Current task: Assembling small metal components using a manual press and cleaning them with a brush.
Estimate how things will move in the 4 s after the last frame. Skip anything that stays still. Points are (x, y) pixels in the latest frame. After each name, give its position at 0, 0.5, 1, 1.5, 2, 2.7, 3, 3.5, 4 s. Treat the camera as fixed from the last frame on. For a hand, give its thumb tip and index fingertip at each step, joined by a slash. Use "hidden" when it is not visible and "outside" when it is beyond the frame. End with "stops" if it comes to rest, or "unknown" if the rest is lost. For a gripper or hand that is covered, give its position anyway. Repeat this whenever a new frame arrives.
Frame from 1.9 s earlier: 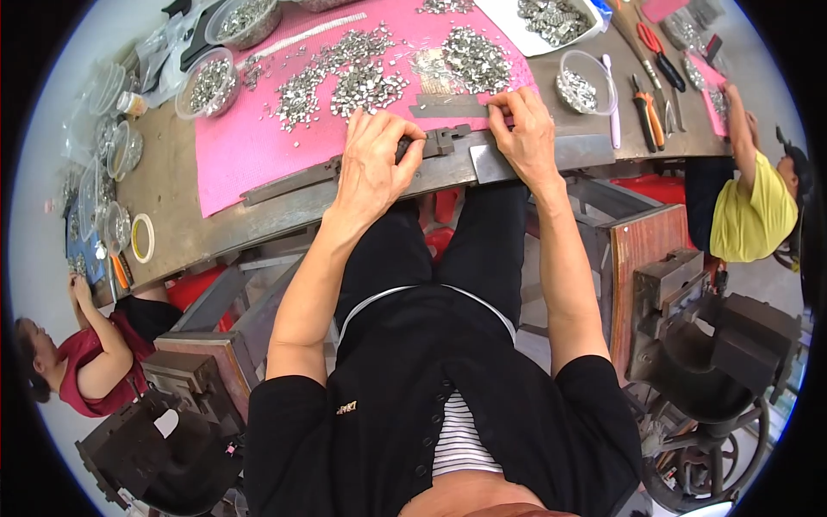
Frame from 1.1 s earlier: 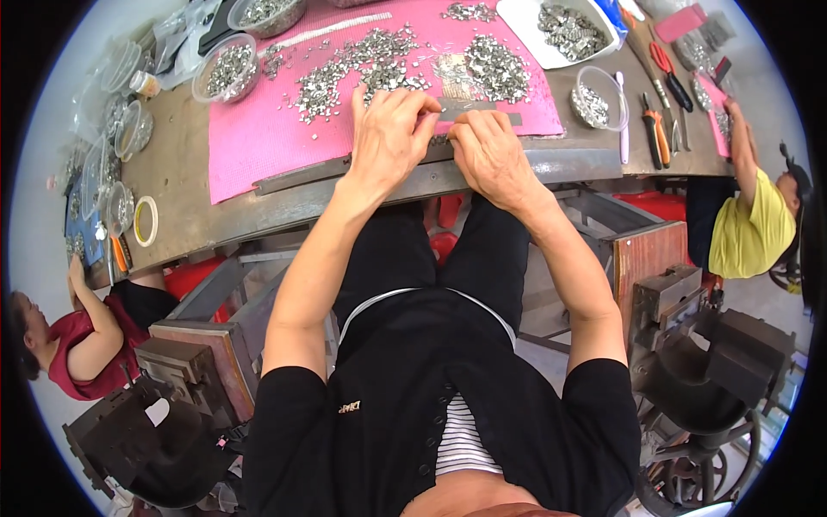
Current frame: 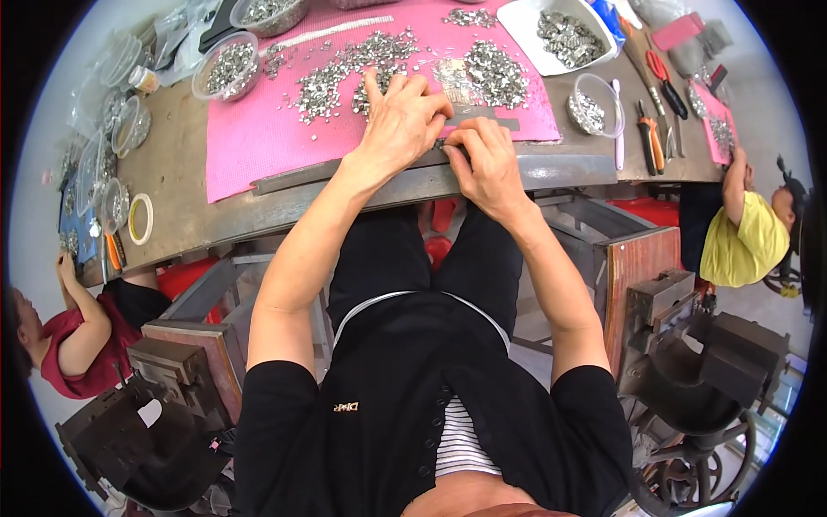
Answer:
long dark metal assembly jig: (386, 159) (386, 159) (386, 159) (386, 159) (386, 159) (369, 163) (369, 163) (373, 162) (361, 165)
left hand: (440, 115)/(442, 111) (436, 113)/(437, 112) (440, 115)/(437, 112) (423, 149)/(421, 144) (419, 151)/(420, 143) (445, 148)/(443, 142) (445, 146)/(445, 135) (427, 147)/(418, 132) (320, 140)/(315, 133)
right hand: (450, 149)/(454, 141) (483, 103)/(486, 98) (483, 102)/(484, 99) (482, 102)/(483, 98) (441, 149)/(446, 141) (471, 138)/(471, 131) (470, 139)/(470, 132) (456, 145)/(461, 133) (399, 118)/(397, 111)

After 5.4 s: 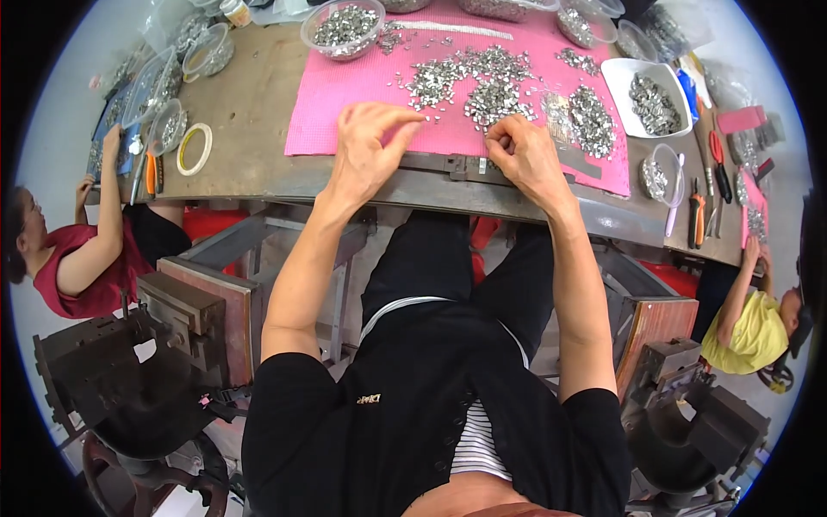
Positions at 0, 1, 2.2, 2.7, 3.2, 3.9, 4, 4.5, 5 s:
left hand: (421, 132)/(421, 119) (420, 121)/(417, 117) (408, 123)/(407, 117) (413, 123)/(414, 118) (486, 166)/(488, 158) (464, 151)/(466, 141) (423, 120)/(424, 113) (411, 106)/(404, 100) (408, 104)/(405, 98)
right hand: (493, 141)/(496, 139) (499, 170)/(501, 162) (449, 108)/(448, 102) (484, 124)/(490, 121) (505, 173)/(509, 166) (483, 130)/(482, 123) (458, 123)/(462, 117) (460, 119)/(466, 119) (510, 169)/(513, 164)

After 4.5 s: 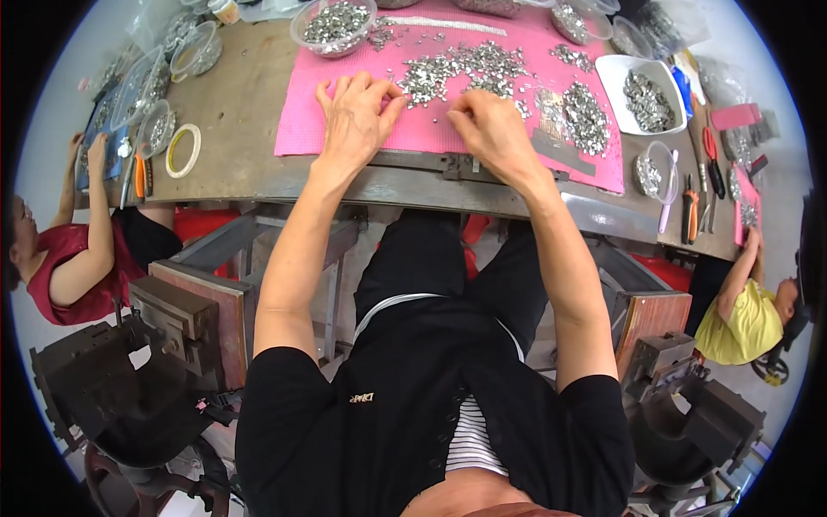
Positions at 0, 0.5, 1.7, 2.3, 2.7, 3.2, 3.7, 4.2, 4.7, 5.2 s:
left hand: (403, 103)/(397, 96) (400, 101)/(397, 95) (408, 112)/(405, 106) (408, 110)/(405, 107) (496, 163)/(493, 156) (477, 150)/(480, 142) (408, 106)/(398, 103) (402, 108)/(399, 101) (502, 168)/(501, 161) (507, 170)/(510, 158)
right hand: (453, 115)/(460, 116) (504, 166)/(507, 161) (442, 116)/(437, 110) (480, 127)/(484, 122) (518, 168)/(525, 161) (523, 172)/(526, 164) (545, 163)/(550, 157) stops

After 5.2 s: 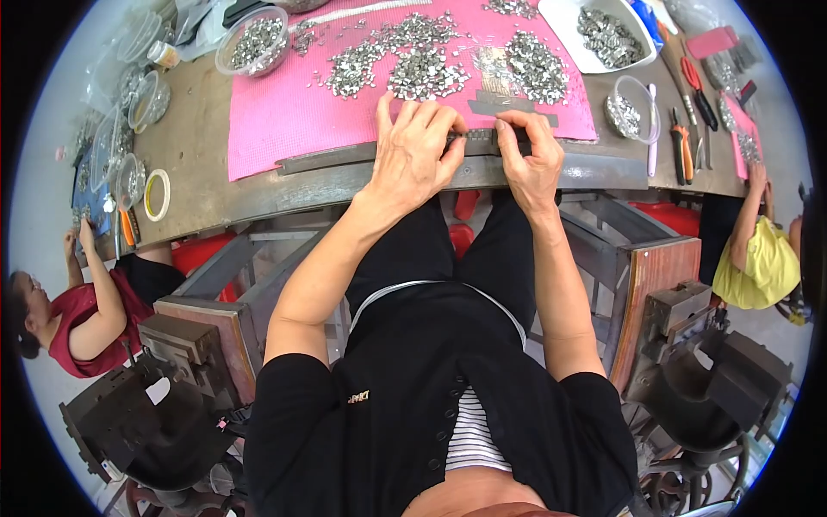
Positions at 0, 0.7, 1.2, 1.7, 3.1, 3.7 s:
left hand: (457, 141)/(457, 128) (397, 174)/(377, 161) (389, 157)/(370, 140) (412, 136)/(413, 104) (403, 113)/(396, 107) (407, 113)/(401, 108)
right hand: (500, 125)/(503, 118) (490, 163)/(505, 143) (490, 149)/(498, 126) (453, 100)/(452, 90) (460, 104)/(458, 95) (458, 105)/(463, 99)

